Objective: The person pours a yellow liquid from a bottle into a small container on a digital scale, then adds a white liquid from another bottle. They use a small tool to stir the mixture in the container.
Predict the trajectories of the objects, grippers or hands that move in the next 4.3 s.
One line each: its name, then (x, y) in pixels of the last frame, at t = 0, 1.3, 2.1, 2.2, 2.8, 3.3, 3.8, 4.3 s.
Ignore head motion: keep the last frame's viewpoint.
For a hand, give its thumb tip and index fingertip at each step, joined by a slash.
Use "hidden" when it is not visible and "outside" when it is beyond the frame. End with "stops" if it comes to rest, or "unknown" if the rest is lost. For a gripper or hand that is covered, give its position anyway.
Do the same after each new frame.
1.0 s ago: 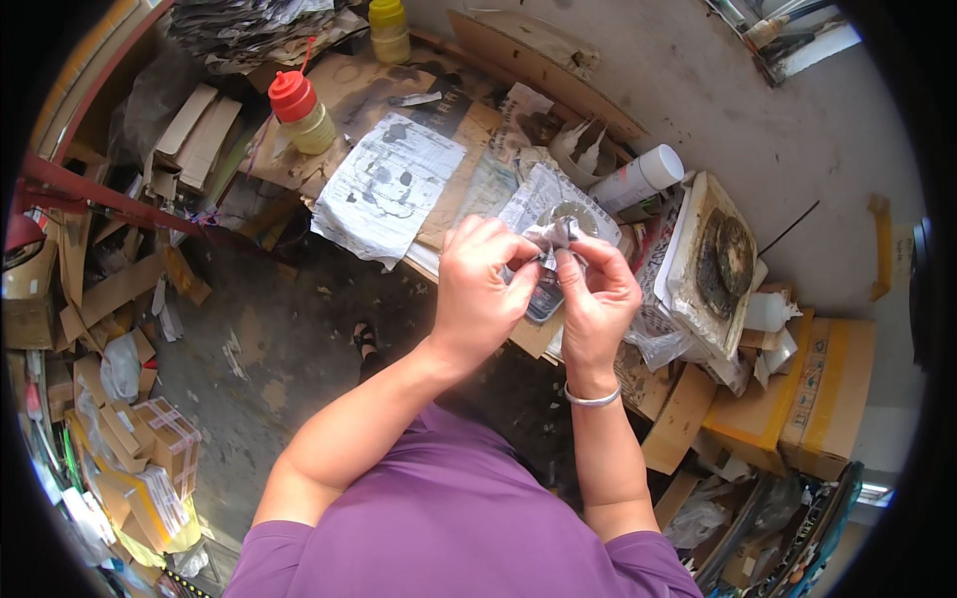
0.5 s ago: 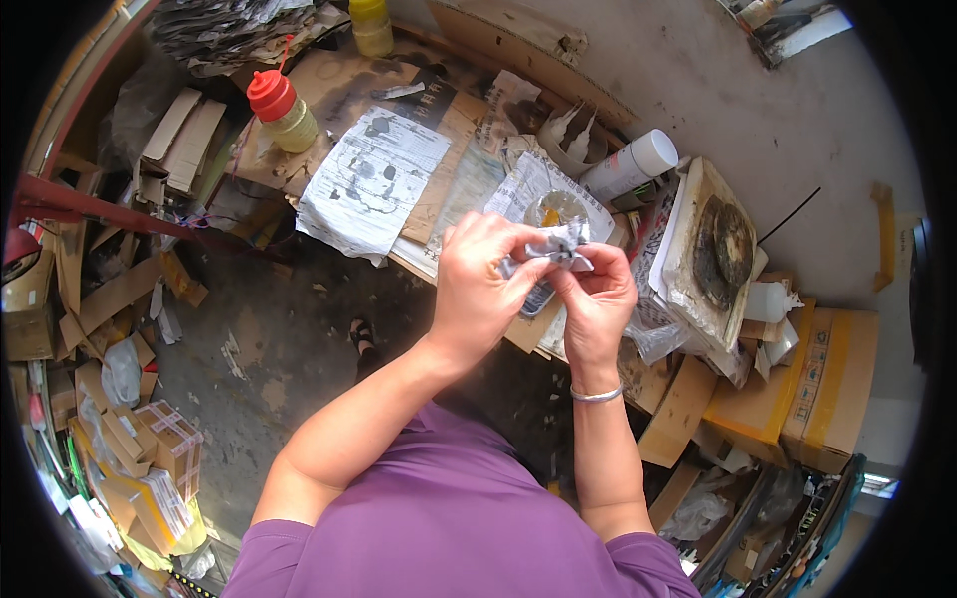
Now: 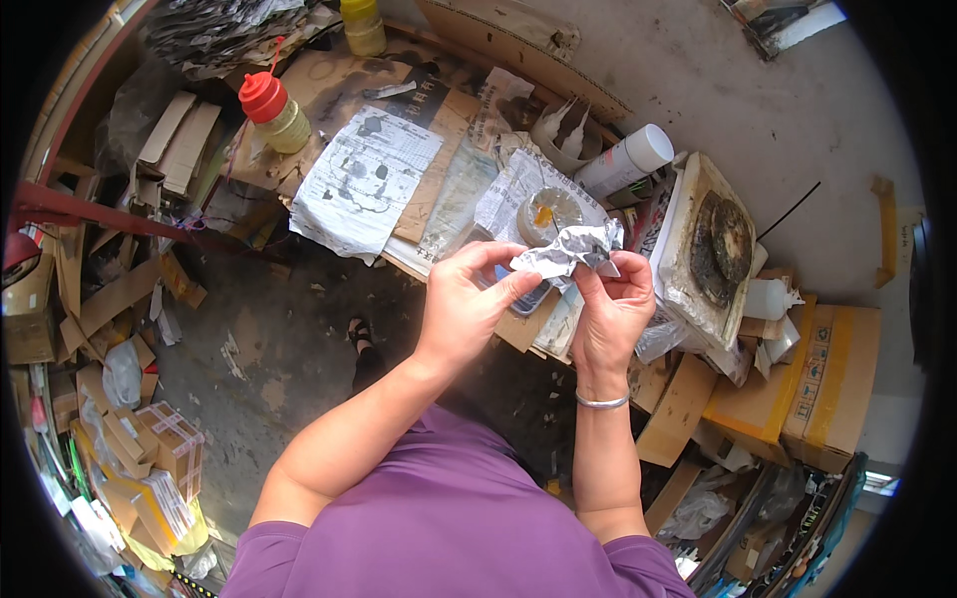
crumpled stained white paper: (573, 253) (561, 212) (553, 213) (555, 212) (576, 207) (622, 201) (657, 194) (634, 201)
left hand: (531, 279)/(522, 255) (384, 315)/(378, 300) (346, 313)/(338, 299) (343, 314)/(336, 300) (342, 315)/(332, 301) (344, 315)/(335, 300) (347, 320)/(340, 305) (351, 320)/(344, 305)
right hand: (576, 269)/(608, 254) (569, 222)/(575, 216) (563, 224)/(569, 214) (564, 224)/(571, 213) (576, 220)/(587, 212) (625, 213)/(636, 208) (663, 208)/(670, 196) (640, 213)/(652, 205)

